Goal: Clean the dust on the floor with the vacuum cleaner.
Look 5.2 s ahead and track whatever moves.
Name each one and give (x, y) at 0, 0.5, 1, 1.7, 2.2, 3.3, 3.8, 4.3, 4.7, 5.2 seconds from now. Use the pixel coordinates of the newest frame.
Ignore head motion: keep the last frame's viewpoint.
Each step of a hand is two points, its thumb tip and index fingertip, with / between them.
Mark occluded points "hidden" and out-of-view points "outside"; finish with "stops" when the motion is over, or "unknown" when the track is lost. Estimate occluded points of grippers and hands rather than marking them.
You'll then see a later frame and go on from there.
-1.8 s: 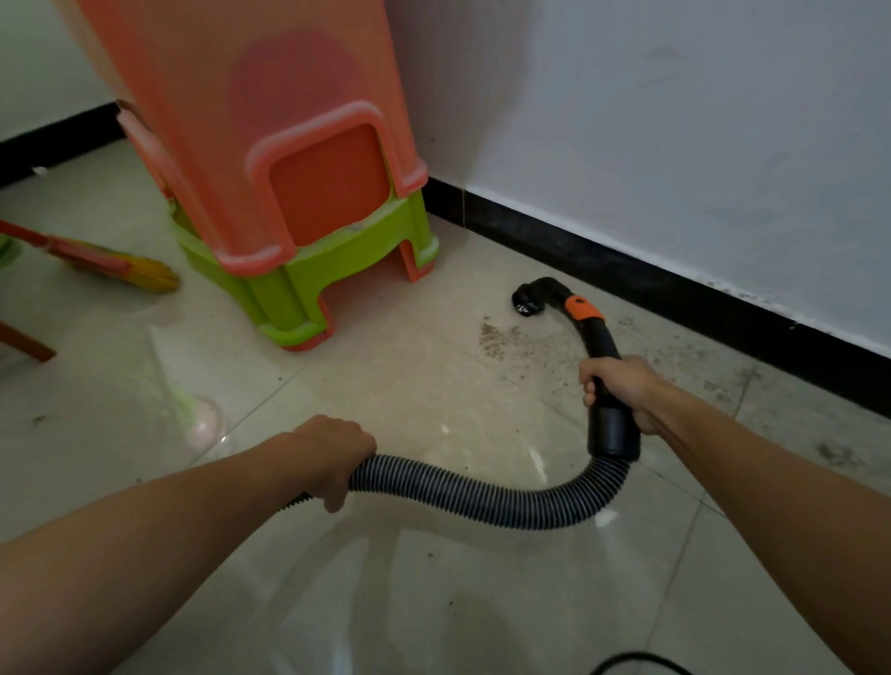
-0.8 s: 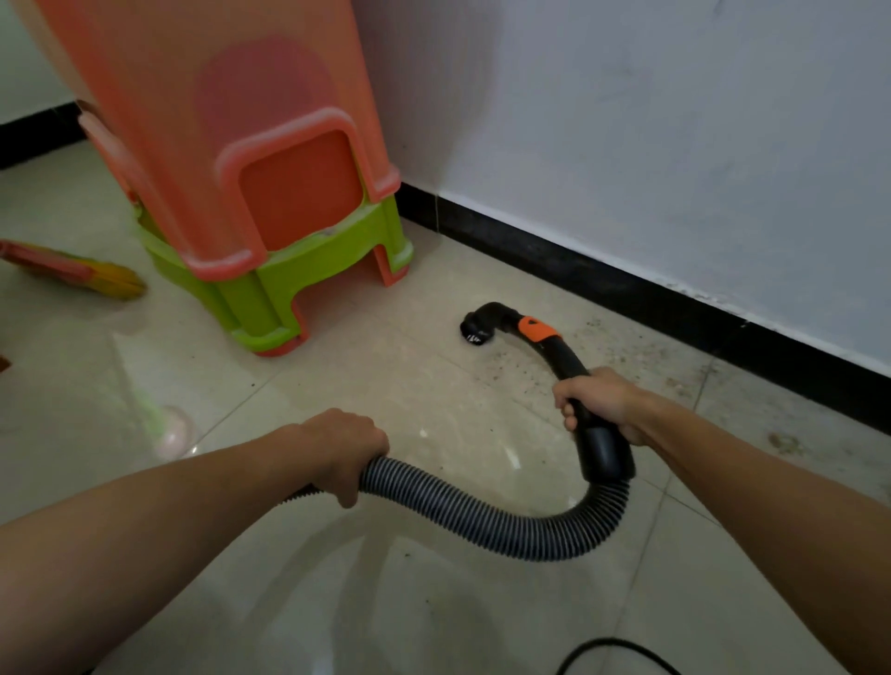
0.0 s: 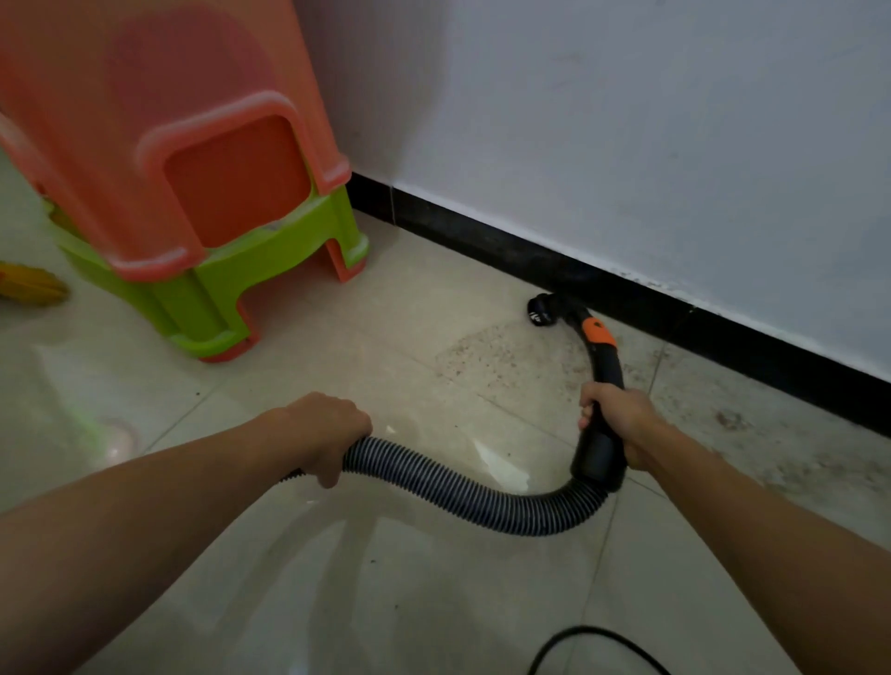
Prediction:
black vacuum cleaner hose with orange-trimmed handle and brush nozzle: (599, 462) (627, 500) (599, 570) (622, 610) (587, 514) (622, 501) (624, 518) (807, 593) (817, 625) (638, 556)
left hand: (330, 477)/(355, 450) (348, 541)/(368, 510) (286, 568)/(313, 532) (293, 604)/(314, 559) (278, 586)/(306, 529) (335, 610)/(347, 560) (291, 650)/(306, 588) (377, 628)/(388, 589) (346, 669)/(352, 626) outside/(283, 607)
right hand: (578, 408)/(584, 403) (593, 435)/(600, 430) (572, 493)/(577, 486) (581, 524)/(588, 521) (557, 448)/(563, 443) (569, 445)/(569, 435) (565, 467)/(563, 453) (703, 526)/(717, 528) (706, 560)/(721, 559) (564, 501)/(564, 489)

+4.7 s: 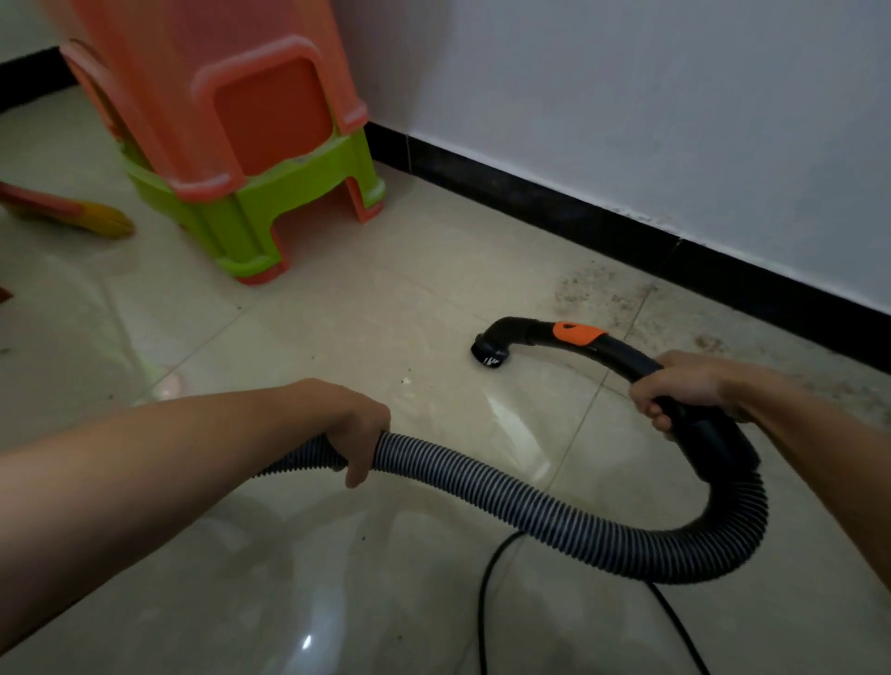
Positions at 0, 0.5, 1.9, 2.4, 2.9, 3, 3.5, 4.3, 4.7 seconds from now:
black vacuum cleaner hose with orange-trimmed handle and brush nozzle: (717, 448) (588, 416) (649, 456) (481, 435) (610, 432) (627, 427) (569, 335) (610, 338) (697, 394)
left hand: (350, 482)/(356, 461) (281, 480)/(304, 440) (255, 523)/(260, 482) (139, 515)/(169, 485) (306, 435)/(328, 412) (327, 425)/(347, 405) (351, 406)/(362, 385) (405, 403)/(423, 382) (442, 410)/(462, 388)
right hand: (643, 418)/(653, 412) (534, 380)/(535, 373) (576, 447)/(576, 438) (417, 412)/(420, 397) (560, 382)/(573, 369) (581, 375)/(595, 366) (544, 294)/(557, 293) (560, 283)/(587, 275) (654, 335)/(679, 337)

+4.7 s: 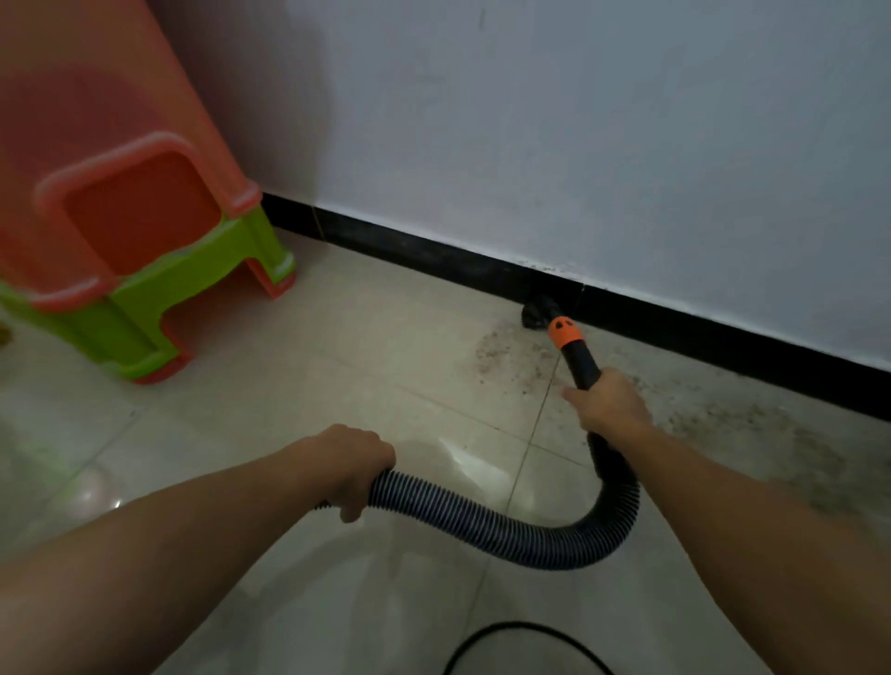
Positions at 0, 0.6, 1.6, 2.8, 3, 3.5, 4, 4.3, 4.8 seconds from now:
black vacuum cleaner hose with orange-trimmed handle and brush nozzle: (610, 454) (641, 480) (642, 502) (604, 503) (664, 528) (678, 556) (644, 530) (728, 540) (638, 509)
left hand: (349, 515)/(372, 482) (328, 519)/(353, 485) (325, 542)/(344, 507) (282, 562)/(306, 527) (306, 552)/(323, 522) (303, 578)/(323, 536) (304, 495)/(327, 472) (366, 469)/(386, 443) (358, 458)/(373, 440)
right hand: (566, 391)/(591, 388) (601, 425)/(607, 421) (600, 449)/(601, 438) (548, 456)/(549, 447) (602, 472)/(603, 466) (609, 495)/(611, 485) (593, 457)/(601, 447) (706, 466)/(717, 463) (642, 456)/(651, 453)

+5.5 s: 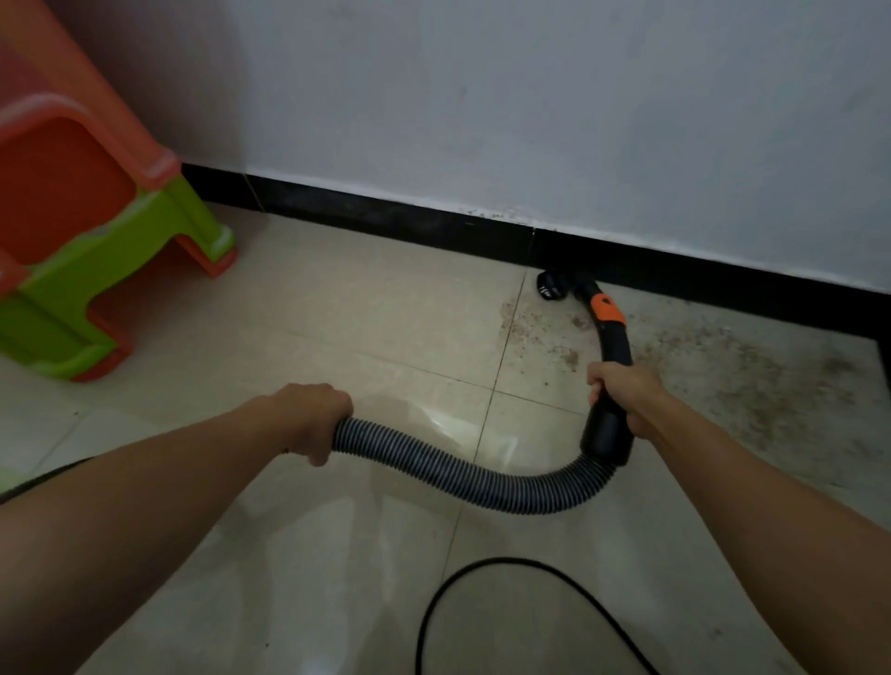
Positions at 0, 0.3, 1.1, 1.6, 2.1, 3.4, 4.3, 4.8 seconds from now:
black vacuum cleaner hose with orange-trimmed handle and brush nozzle: (608, 437) (719, 453) (812, 508) (720, 486) (611, 438) (700, 483) (644, 466) (800, 537)
left hand: (318, 456)/(337, 431) (394, 480)/(408, 449) (416, 515)/(424, 478) (352, 490)/(370, 455) (292, 485)/(317, 452) (348, 496)/(362, 456) (311, 509)/(327, 467) (360, 546)/(363, 497)
right hand: (589, 385)/(596, 381) (676, 407)/(680, 398) (722, 458)/(734, 452) (672, 431)/(672, 419) (578, 388)/(585, 379) (639, 430)/(638, 422) (591, 421)/(590, 412) (702, 492)/(715, 484)

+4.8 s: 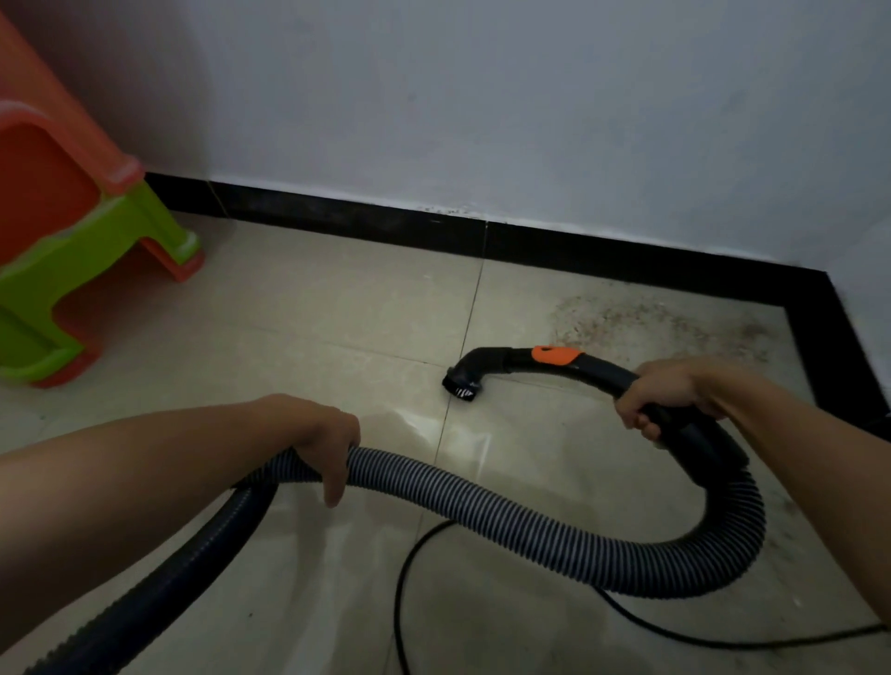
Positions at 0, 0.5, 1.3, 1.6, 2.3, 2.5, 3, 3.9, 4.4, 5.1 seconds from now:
black vacuum cleaner hose with orange-trimmed handle and brush nozzle: (706, 451) (593, 451) (710, 411) (662, 405) (721, 412) (736, 439) (677, 429) (808, 480) (812, 504) (738, 470)
left hand: (336, 506)/(337, 467) (258, 479)/(280, 448) (382, 427)/(398, 401) (386, 426)/(405, 404) (421, 444)/(439, 420) (424, 447)/(443, 421) (386, 442)/(407, 417) (455, 476)/(469, 448) (460, 488)/(475, 458) (417, 480)/(431, 451)
right hand: (634, 430)/(642, 420) (538, 419)/(542, 408) (681, 363)/(691, 367) (635, 360)/(643, 360) (682, 372)/(688, 370) (691, 394)/(696, 390) (642, 387)/(646, 380) (736, 433)/(752, 427) (736, 451)/(751, 448) (677, 424)/(682, 418)

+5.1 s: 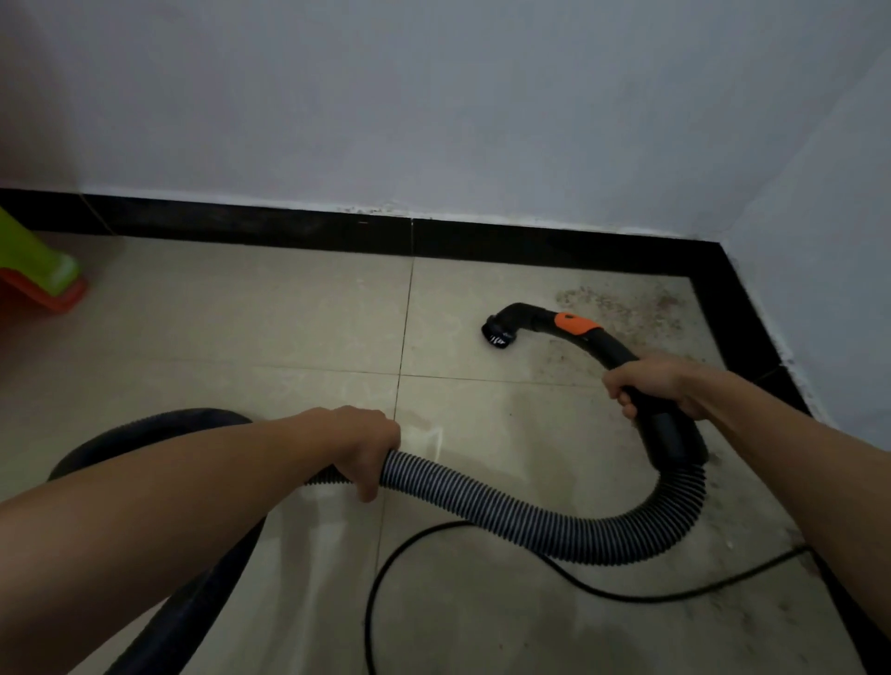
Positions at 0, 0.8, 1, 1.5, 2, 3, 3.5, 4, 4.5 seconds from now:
black vacuum cleaner hose with orange-trimmed handle and brush nozzle: (672, 438) (824, 491) (780, 511) (815, 494) (725, 488) (649, 395) (710, 425) (774, 582) (728, 482)
left hand: (369, 501)/(381, 467) (429, 537)/(431, 498) (407, 525)/(415, 491) (416, 496)/(426, 475) (375, 483)/(393, 451) (350, 447)/(369, 418) (383, 480)/(395, 444) (391, 486)/(402, 451) (369, 452)/(393, 422)
right hand: (615, 401)/(618, 396) (710, 455)/(722, 451) (690, 467)/(698, 461) (731, 448)/(747, 448) (679, 437)/(683, 431) (623, 356)/(631, 351) (654, 386)/(660, 383) (718, 510)/(722, 504) (699, 435)/(708, 426)

